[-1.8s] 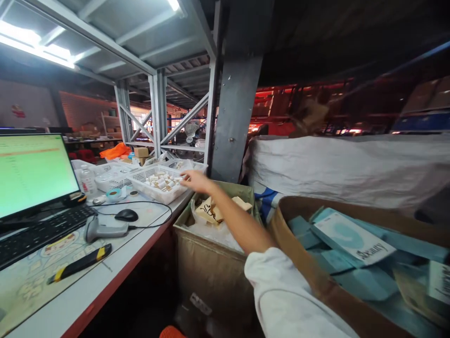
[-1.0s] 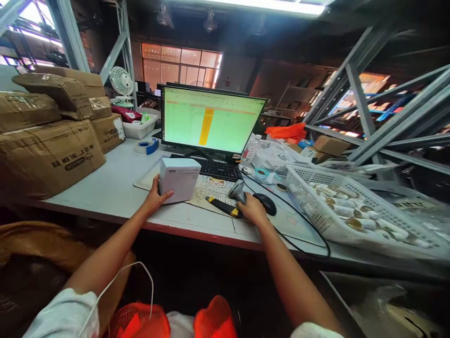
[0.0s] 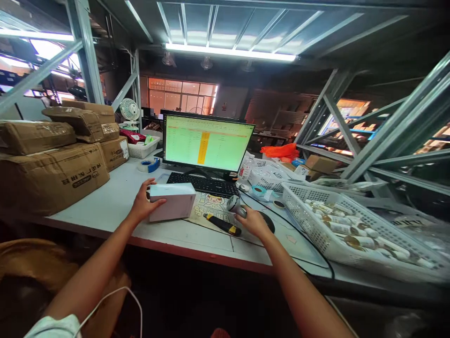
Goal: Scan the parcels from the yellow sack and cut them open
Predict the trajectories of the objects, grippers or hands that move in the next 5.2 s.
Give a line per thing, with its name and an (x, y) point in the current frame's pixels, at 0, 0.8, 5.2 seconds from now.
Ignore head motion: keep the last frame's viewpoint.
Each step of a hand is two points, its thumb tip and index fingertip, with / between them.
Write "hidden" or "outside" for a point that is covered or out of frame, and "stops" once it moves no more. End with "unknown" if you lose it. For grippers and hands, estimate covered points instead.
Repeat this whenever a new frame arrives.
left hand: (164, 200)/(153, 180) (168, 212)/(160, 198) (167, 249)/(172, 240)
right hand: (236, 215)/(240, 208) (213, 195)/(215, 189) unknown

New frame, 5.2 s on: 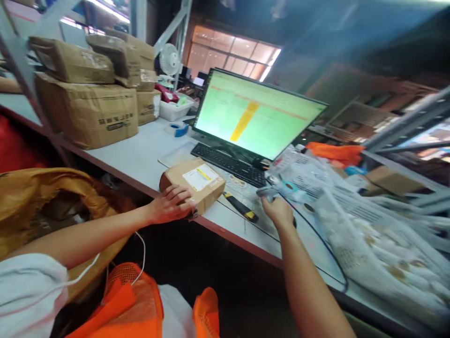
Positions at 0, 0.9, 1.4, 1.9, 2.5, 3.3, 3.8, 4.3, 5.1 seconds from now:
gray barcode scanner: hidden (274, 182) (278, 195) stops
black and yellow utility knife: (240, 207) (240, 207) (240, 207) (240, 207) (238, 195) (253, 201) (260, 202) (263, 211) (202, 142)
brown taped beauty parcel: (193, 185) (184, 163) (179, 161) (180, 162) (188, 155) (196, 181) (197, 180) (195, 182) (203, 186)
left hand: (186, 210)/(195, 203) (172, 162)/(161, 139) (170, 166)/(164, 152) (170, 166)/(164, 153) (178, 168)/(165, 137) (183, 184)/(180, 163) (187, 188)/(185, 172) (185, 190)/(183, 176) (183, 188)/(187, 175)

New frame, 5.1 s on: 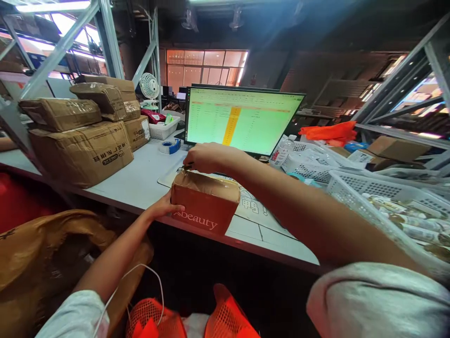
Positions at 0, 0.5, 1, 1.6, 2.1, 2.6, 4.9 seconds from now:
black and yellow utility knife: (188, 166) (216, 178) (259, 204) (258, 221) stops
brown taped beauty parcel: (205, 202) (203, 202) (201, 202) (203, 202) (205, 200) (207, 203) (218, 269)
left hand: (185, 209)/(187, 193) (184, 209)/(186, 193) (186, 201)/(179, 171) (203, 198)/(197, 186) (202, 197)/(197, 186) (198, 189)/(201, 188) unknown
right hand: (194, 167)/(190, 171) (221, 181)/(214, 186) (268, 211)/(255, 200) (211, 179)/(208, 168) (208, 166)/(210, 172) (206, 170)/(207, 177) outside/(279, 239)

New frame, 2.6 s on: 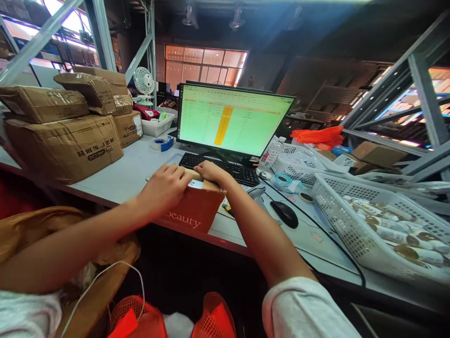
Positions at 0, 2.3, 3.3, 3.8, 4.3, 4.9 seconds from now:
brown taped beauty parcel: (193, 202) (193, 269) hidden hidden hidden hidden
right hand: (195, 168)/(196, 176) outside/(257, 239) unknown

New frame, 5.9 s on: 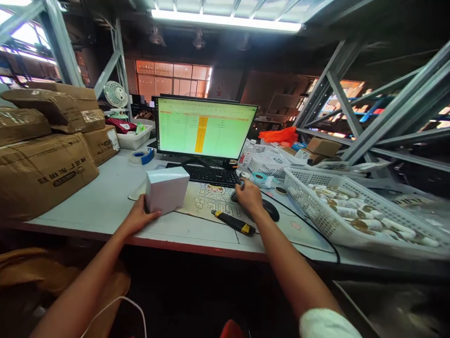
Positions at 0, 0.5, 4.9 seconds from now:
gray barcode scanner: (238, 192) (248, 203) hidden
right hand: (235, 187)/(237, 184) (210, 186)/(214, 181) (208, 187)/(216, 179)

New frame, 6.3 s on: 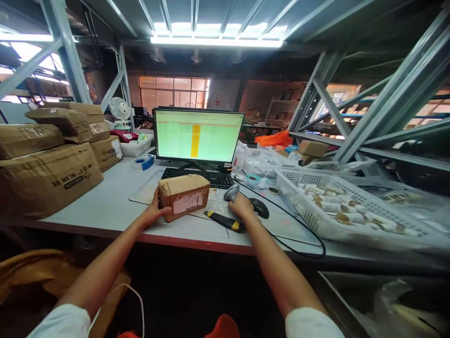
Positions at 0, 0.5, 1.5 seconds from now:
gray barcode scanner: (232, 193) (223, 225) (228, 197)
right hand: (231, 202)/(236, 198) (227, 231)/(225, 221) (218, 185)/(219, 181)

